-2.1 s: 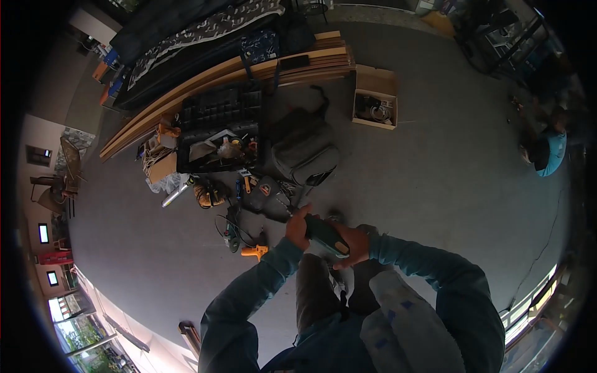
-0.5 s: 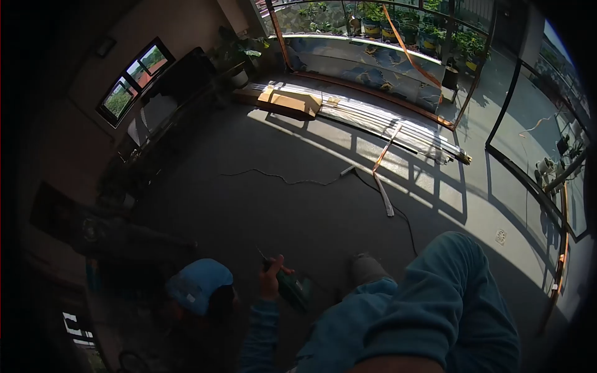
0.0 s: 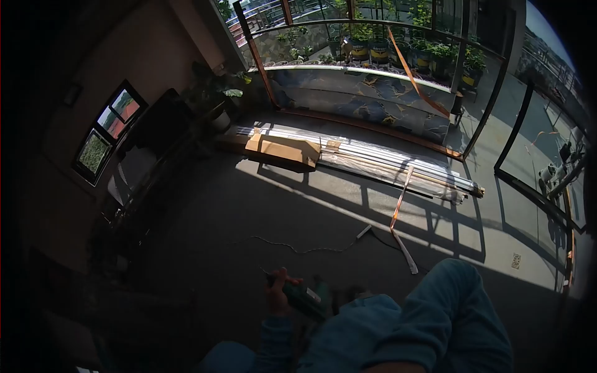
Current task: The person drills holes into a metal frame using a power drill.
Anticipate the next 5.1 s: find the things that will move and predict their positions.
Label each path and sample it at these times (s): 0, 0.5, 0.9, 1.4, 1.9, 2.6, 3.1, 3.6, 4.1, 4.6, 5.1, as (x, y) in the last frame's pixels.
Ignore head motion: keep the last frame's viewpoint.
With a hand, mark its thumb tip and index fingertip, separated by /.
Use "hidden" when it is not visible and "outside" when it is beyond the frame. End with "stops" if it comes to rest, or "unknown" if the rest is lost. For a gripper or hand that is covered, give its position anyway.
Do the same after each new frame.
green power drill: hidden (254, 170) (255, 100) (285, 89) (323, 105) (320, 86) (318, 74) (316, 14) (363, 6) (391, 11) (406, 17)

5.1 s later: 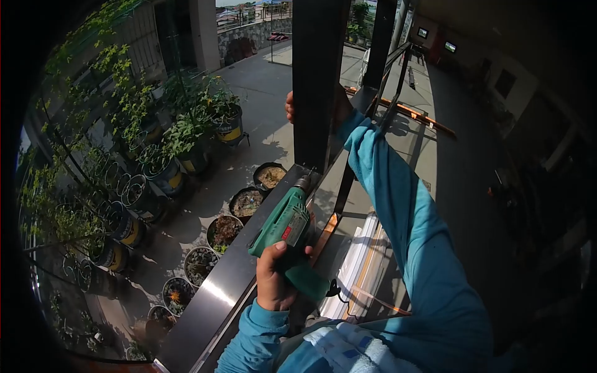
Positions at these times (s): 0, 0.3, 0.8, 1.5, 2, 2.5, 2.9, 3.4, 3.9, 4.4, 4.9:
green power drill: (285, 227) (280, 236) (276, 247) (271, 253) (267, 255) (263, 254) (263, 254) (251, 266) (243, 249) (244, 250) (247, 245)
left hand: (281, 245)/(295, 230) (275, 255)/(291, 239) (274, 269)/(282, 249) (270, 273)/(280, 253) (266, 273)/(276, 254) (259, 269)/(274, 253) (252, 262)/(279, 249) (247, 280)/(270, 263) (234, 260)/(258, 248) (234, 261)/(257, 251) (235, 251)/(263, 242)
right hand: (315, 75)/(288, 98) (303, 83)/(281, 104) (299, 84)/(276, 111) (292, 91)/(270, 116) (287, 97)/(268, 117) (291, 95)/(269, 116) (294, 92)/(270, 115) (288, 94)/(268, 121) (289, 96)/(267, 121) (284, 99)/(265, 125) (289, 99)/(270, 124)

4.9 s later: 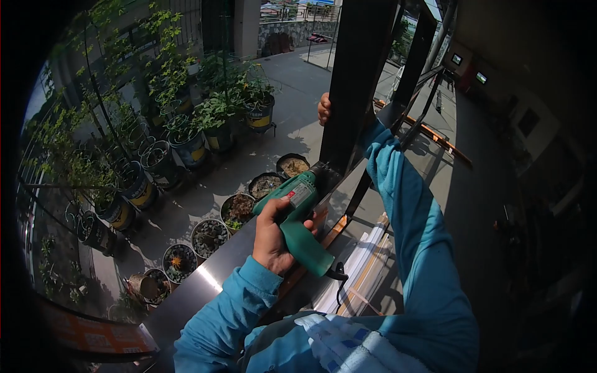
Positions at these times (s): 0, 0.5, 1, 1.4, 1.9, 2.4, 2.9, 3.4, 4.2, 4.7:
green power drill: (292, 198) (306, 194) (265, 57) outside outside outside outside outside outside outside
left hand: (282, 198)/(304, 199) (300, 199)/(314, 200) (237, 95)/(277, 71) outside outside outside outside outside outside outside
right hand: (346, 90)/(327, 106) (345, 93)/(329, 109) (405, 58)/(364, 42) (369, 37)/(348, 21) (365, 40)/(342, 25) (362, 40)/(337, 26) stops

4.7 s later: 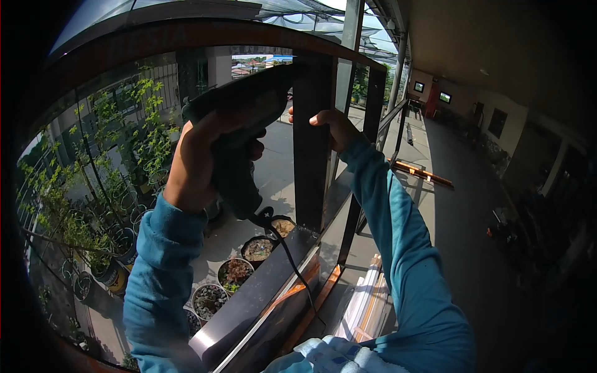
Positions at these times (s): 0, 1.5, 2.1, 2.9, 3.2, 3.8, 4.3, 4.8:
green power drill: (239, 107) (243, 252) (395, 261) (367, 180) (355, 180) (337, 185) (335, 188) (340, 193)
left hand: (236, 114)/(253, 102) (225, 279)/(242, 257) (372, 304)/(384, 272) (319, 243)/(312, 234) (318, 244)/(307, 234) (315, 251)/(307, 240) (320, 246)/(314, 240) (318, 251)/(309, 245)
right hand: (314, 121)/(293, 109) (312, 199)/(304, 190) (389, 293)/(382, 260) (390, 180)/(365, 180) (381, 178)/(358, 179) (363, 175)/(345, 180) (354, 173)/(338, 179) (352, 173)/(340, 180)

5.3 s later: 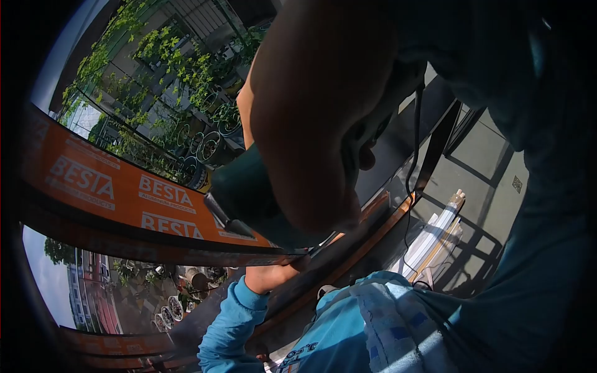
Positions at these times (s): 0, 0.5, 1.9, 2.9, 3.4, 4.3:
green power drill: (261, 196) (263, 180) (258, 194) (476, 214) (428, 281) (402, 316)
short dark metal bar with orange film: (159, 210) (159, 210) (159, 210) (168, 140) (198, 124) (223, 220)
left hand: (306, 263)/(305, 248) (303, 253)/(299, 245) (302, 262)/(297, 250) (321, 256)/(313, 196) (318, 264)/(322, 214) (342, 312)/(350, 297)
right hand: (306, 200)/(310, 191) (282, 189)/(299, 183) (274, 204)/(281, 195) (515, 240)/(467, 188) (435, 307)/(433, 272) (391, 323)/(398, 313)

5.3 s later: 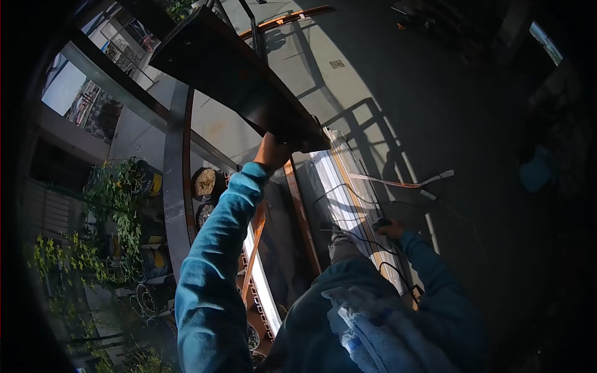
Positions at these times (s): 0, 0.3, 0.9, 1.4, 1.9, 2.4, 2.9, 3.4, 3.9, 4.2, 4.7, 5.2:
green power drill: (382, 226) (405, 251) (399, 286) (395, 263) (373, 69) (53, 181) (52, 188) (51, 189) (52, 197) (50, 201) (47, 196) (46, 191)
short dark metal bar with orange film: (244, 84) (329, 170) (349, 235) (385, 186) (365, 126) stops
left hand: (305, 146)/(303, 135) (318, 200)/(311, 197) (350, 225)/(348, 225) (379, 206)/(372, 201) (162, 102)/(139, 63) unknown
right hand: (378, 232)/(381, 226) (398, 253)/(405, 248) (390, 288)/(396, 285) (389, 267)/(395, 259) (418, 130)/(353, 66) (80, 157)/(48, 187) (79, 168)/(48, 199) (77, 168)/(48, 200) (77, 178)/(48, 212) (77, 184)/(46, 216) (71, 200)/(45, 218) (71, 211)/(49, 219)

